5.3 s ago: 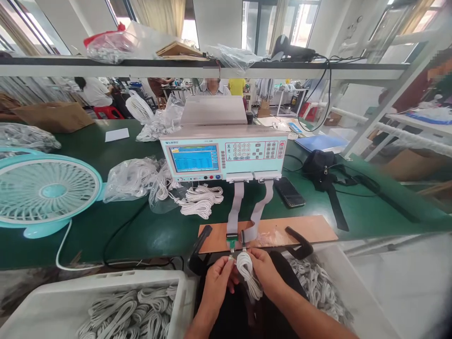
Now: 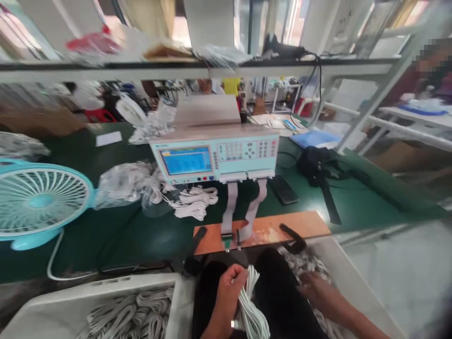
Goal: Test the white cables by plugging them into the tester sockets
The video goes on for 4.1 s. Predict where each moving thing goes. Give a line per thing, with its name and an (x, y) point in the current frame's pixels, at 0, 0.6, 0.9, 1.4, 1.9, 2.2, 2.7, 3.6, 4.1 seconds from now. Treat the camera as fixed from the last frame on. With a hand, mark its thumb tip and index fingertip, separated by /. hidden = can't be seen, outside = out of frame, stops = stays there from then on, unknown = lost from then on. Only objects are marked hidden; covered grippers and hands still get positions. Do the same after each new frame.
coiled white cable: (254, 318) outside outside outside (244, 325) (235, 323) (231, 319) (238, 313) (232, 295)
coiled white cable: (248, 287) (264, 277) (259, 283) (244, 310) (243, 280) stops
left hand: (249, 270)/(246, 283) (239, 302)/(238, 286) (251, 302)/(254, 297) (242, 287)/(245, 286) (238, 267)/(238, 263) (235, 264)/(236, 264) (230, 260)/(231, 271) (230, 259)/(231, 271) (231, 257)/(231, 267)

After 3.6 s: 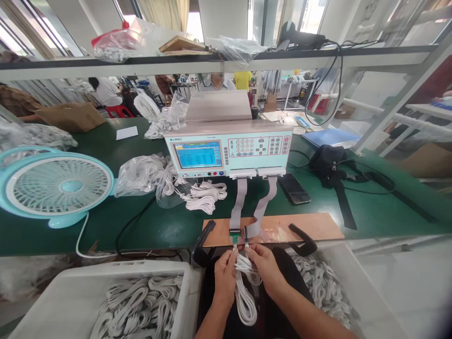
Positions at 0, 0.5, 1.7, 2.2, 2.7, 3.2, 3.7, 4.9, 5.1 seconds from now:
coiled white cable: (244, 301) (238, 284) (240, 282) (240, 306) (244, 296) (238, 283) hidden (270, 288) (271, 294)
left hand: (237, 251)/(238, 261) (239, 248)/(239, 258) (238, 248)/(240, 257) (238, 251)/(238, 263) (237, 250)/(240, 259) (234, 251)/(237, 261) (234, 247)/(238, 255) (262, 291)/(266, 283) (265, 292)/(270, 291)
right hand: (245, 247)/(244, 253) (245, 249)/(242, 251) (245, 249)/(243, 254) (245, 250)/(244, 256) (245, 249)/(242, 253) (245, 249)/(242, 255) (245, 249)/(242, 255) (274, 297)/(270, 272) (272, 305)/(266, 278)

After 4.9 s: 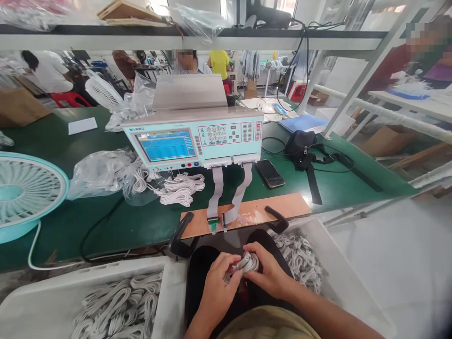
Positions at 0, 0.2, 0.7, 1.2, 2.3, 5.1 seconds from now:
coiled white cable: (245, 266) (246, 271) (246, 268) hidden (226, 255) hidden
left hand: (238, 269)/(242, 262) (241, 270)/(246, 268) (243, 270)/(234, 269) unknown
right hand: (250, 273)/(246, 252) (249, 279)/(241, 257) (246, 283)/(238, 259) unknown

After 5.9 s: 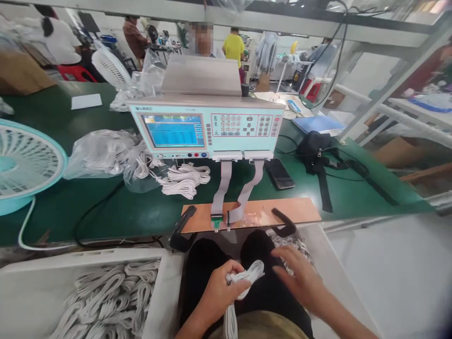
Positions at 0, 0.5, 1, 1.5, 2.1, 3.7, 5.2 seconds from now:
coiled white cable: (247, 276) (238, 294) (235, 263) (229, 253) (230, 254) (231, 258) hidden
coiled white cable: (231, 320) (233, 337) (228, 303) (208, 297) (214, 280) hidden (244, 327)
left hand: (247, 281)/(245, 278) (236, 273)/(239, 286) (227, 257)/(224, 260) (219, 253)/(221, 243) (217, 236)/(220, 246) (224, 237)/(229, 246) (247, 310)/(251, 313)
right hand: (279, 266)/(274, 257) (248, 291)/(245, 291) (237, 247)/(237, 256) (228, 236)/(229, 242) (228, 232)/(227, 240) (232, 244)/(234, 250) (242, 319)/(231, 316)

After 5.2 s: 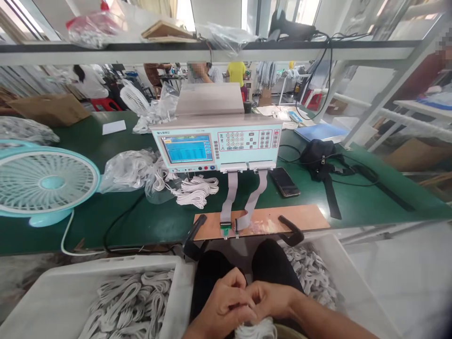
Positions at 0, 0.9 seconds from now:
coiled white cable: (254, 330) (239, 261)
left hand: (256, 312)/(260, 316) (231, 248)/(232, 249)
right hand: (251, 320)/(241, 320) (239, 244)/(237, 252)

